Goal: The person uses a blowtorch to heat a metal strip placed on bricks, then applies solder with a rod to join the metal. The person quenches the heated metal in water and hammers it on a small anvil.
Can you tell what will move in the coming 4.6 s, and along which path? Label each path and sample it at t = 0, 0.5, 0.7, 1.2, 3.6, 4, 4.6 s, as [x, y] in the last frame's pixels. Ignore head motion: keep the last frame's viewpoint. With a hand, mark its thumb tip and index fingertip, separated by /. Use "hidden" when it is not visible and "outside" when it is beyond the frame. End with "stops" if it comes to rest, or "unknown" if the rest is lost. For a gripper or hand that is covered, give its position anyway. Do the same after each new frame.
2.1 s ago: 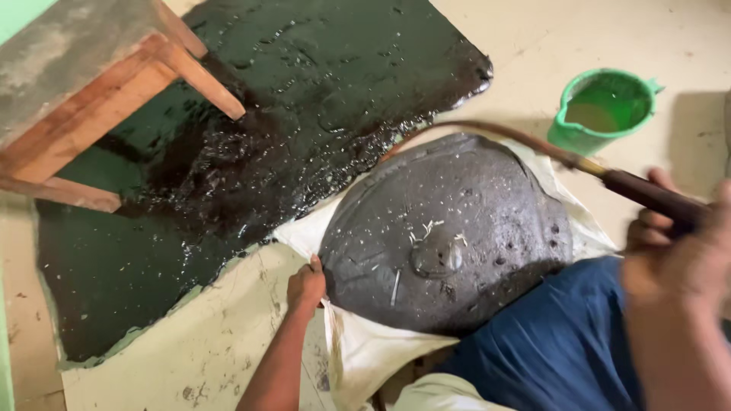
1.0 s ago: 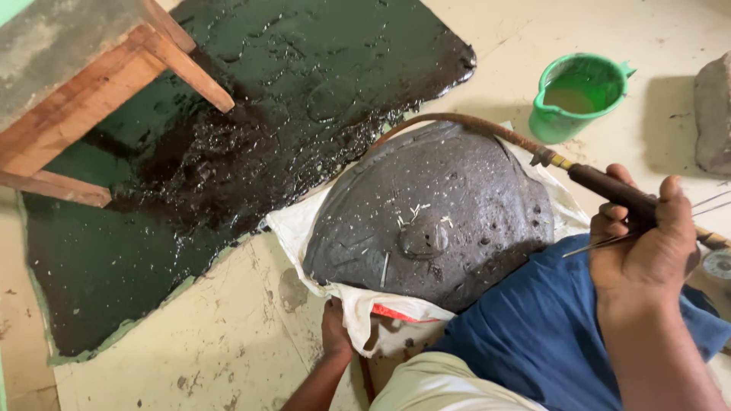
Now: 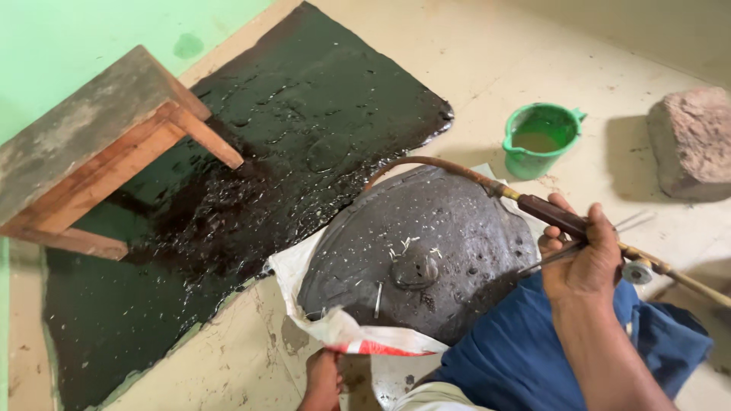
brass blowtorch with dark handle: [617, 247] [592, 247] [558, 242] [575, 197] hidden [603, 251] [691, 282]
reddish-brown torch hose: [417, 160] [393, 198] [373, 172] [242, 99] hidden hidden hidden
metal tweezers: [577, 248] [557, 253] [509, 254] [546, 229] outside stops
left hand: [336, 333]/[340, 349] [303, 357]/[299, 386] [251, 337]/[273, 351] [208, 323]/[209, 318] unknown
right hand: [601, 210]/[581, 205] [573, 218]/[551, 217] [532, 213]/[526, 211] [589, 176]/[581, 199] outside outside outside

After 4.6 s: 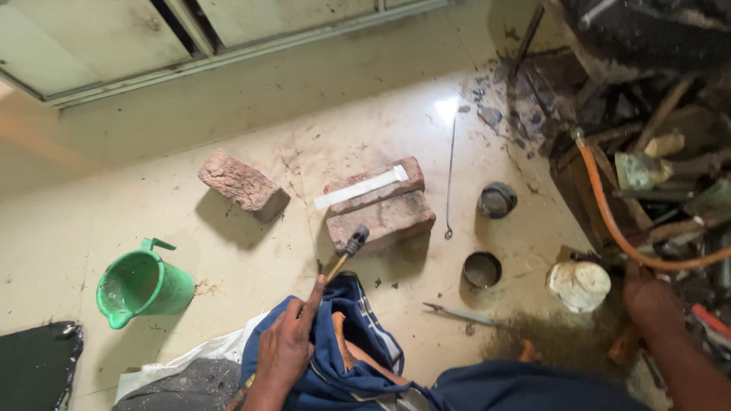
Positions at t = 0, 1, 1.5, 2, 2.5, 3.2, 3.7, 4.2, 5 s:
brass blowtorch with dark handle: [331, 274] [352, 257] [353, 255] [352, 254] [352, 253] [352, 255] [340, 268] [354, 268] [376, 285]
reddish-brown torch hose: hidden [229, 387] [228, 382] [226, 386] [226, 386] [218, 394] [214, 396] hidden hidden
metal tweezers: [463, 315] [463, 315] [463, 315] [463, 315] [463, 315] [463, 315] [463, 315] [452, 311] [486, 267]
black and green gas lighter: [588, 259] [548, 276] [411, 207] [414, 209] [412, 209] [419, 208] [414, 331] [421, 331] [421, 331]
left hand: [298, 332]/[320, 277] [338, 293]/[341, 256] [354, 265]/[332, 272] [347, 259]/[329, 273] [344, 254]/[331, 272] [353, 267]/[331, 270] [324, 302]/[309, 295] [341, 316]/[325, 298] [369, 327]/[354, 309]
right hand: [624, 264]/[621, 251] [589, 288]/[564, 290] [432, 186]/[407, 197] [438, 182]/[414, 197] [435, 183]/[413, 198] [457, 187]/[426, 197] [431, 377]/[427, 358] [473, 328]/[469, 315] [499, 279]/[496, 269]

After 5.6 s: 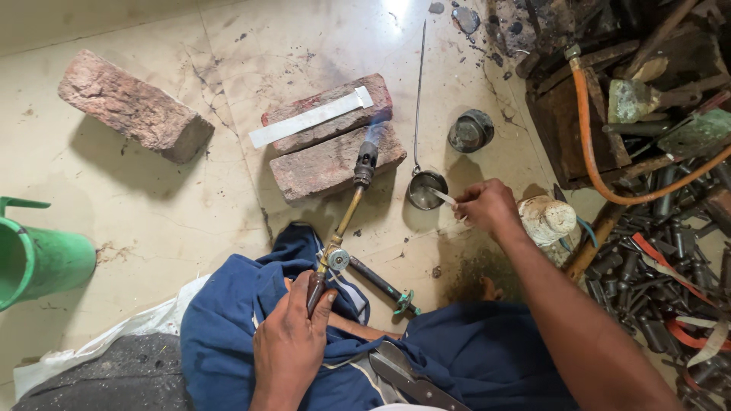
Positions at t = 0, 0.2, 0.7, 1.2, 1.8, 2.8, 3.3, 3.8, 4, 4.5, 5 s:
brass blowtorch with dark handle: [335, 242] [333, 240] [337, 239] [328, 235] [313, 227] [316, 227] [316, 229] [315, 229] [316, 230] [316, 229] [308, 222]
metal tweezers: [449, 200] [443, 202] [450, 195] [451, 195] [386, 100] [387, 98] [440, 200] [445, 198] [439, 195] [445, 185] [379, 81]
left hand: [332, 294]/[308, 274] [329, 291]/[309, 272] [333, 291]/[313, 273] [328, 285]/[307, 268] [318, 277]/[302, 266] [319, 274]/[304, 267] [320, 277]/[304, 266] [320, 278]/[303, 271] [319, 278]/[302, 271] [318, 277]/[302, 269] [315, 271]/[300, 266]
right hand: [458, 205]/[456, 201] [462, 211]/[455, 206] [463, 206]/[461, 200] [466, 203]/[468, 194] [416, 108]/[411, 109] [414, 104]/[410, 105] [460, 207]/[458, 200] [456, 205]/[454, 197] [451, 204]/[448, 200] [460, 190]/[459, 183] [409, 78]/[398, 86]

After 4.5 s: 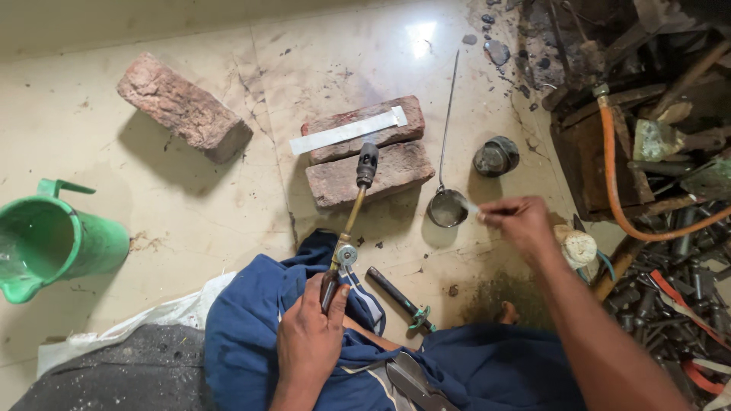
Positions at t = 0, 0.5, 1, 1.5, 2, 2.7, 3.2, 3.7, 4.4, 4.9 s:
metal tweezers: [474, 209] [424, 106] [417, 109] [417, 108] [416, 107] [481, 142] [455, 221] [460, 213] [453, 206] [451, 208]
small dark metal cup: [448, 208] [448, 208] [448, 208] [448, 208] [448, 208] [448, 208] [448, 208] [445, 206] [436, 196] [433, 197]
right hand: [483, 215]/[482, 208] [444, 105]/[433, 111] [439, 106]/[429, 113] [438, 106]/[428, 111] [437, 105]/[430, 111] [497, 162]/[496, 153] [471, 225]/[461, 220] [475, 215]/[467, 217] [463, 208]/[459, 208] [462, 205]/[454, 205]

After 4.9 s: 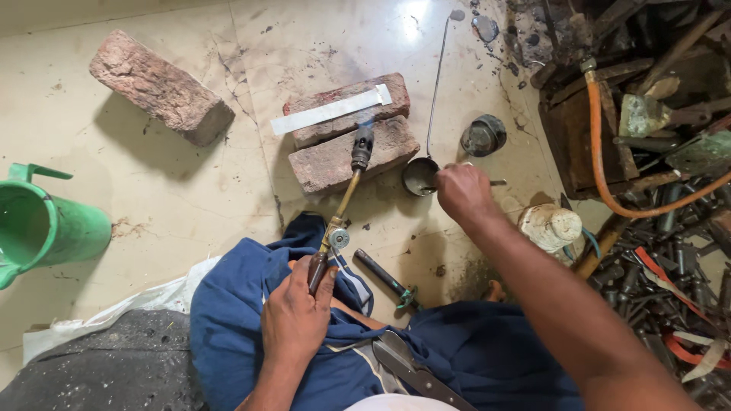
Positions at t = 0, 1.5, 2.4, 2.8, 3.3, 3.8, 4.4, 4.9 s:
metal tweezers: [439, 188] [464, 218] [487, 257] hidden hidden hidden hidden hidden
small dark metal cup: [420, 177] [452, 227] [472, 260] [492, 256] stops
right hand: [449, 184]/[442, 185] [471, 221]/[466, 223] [496, 270]/[486, 257] [500, 269]/[499, 268] [517, 263]/[512, 268] [513, 267]/[511, 270] [513, 274]/[509, 272] [510, 267]/[506, 267]

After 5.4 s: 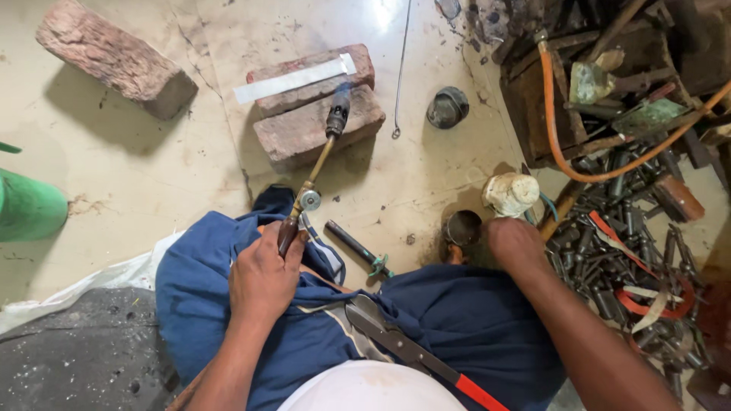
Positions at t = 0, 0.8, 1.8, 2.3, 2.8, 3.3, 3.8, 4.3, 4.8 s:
metal tweezers: [481, 229] [474, 222] [475, 230] [470, 224] [466, 216] [464, 215] [460, 217] [462, 215] [469, 212]
small dark metal cup: [463, 228] [463, 228] [463, 228] [459, 217] [453, 218] stops
right hand: [486, 237]/[486, 238] [481, 236]/[468, 228] [483, 235]/[478, 237] [477, 233]/[468, 228] [475, 224]/[464, 220] [475, 218]/[473, 219] [477, 218]/[469, 219] [478, 224]/[463, 215] [485, 221]/[471, 210]

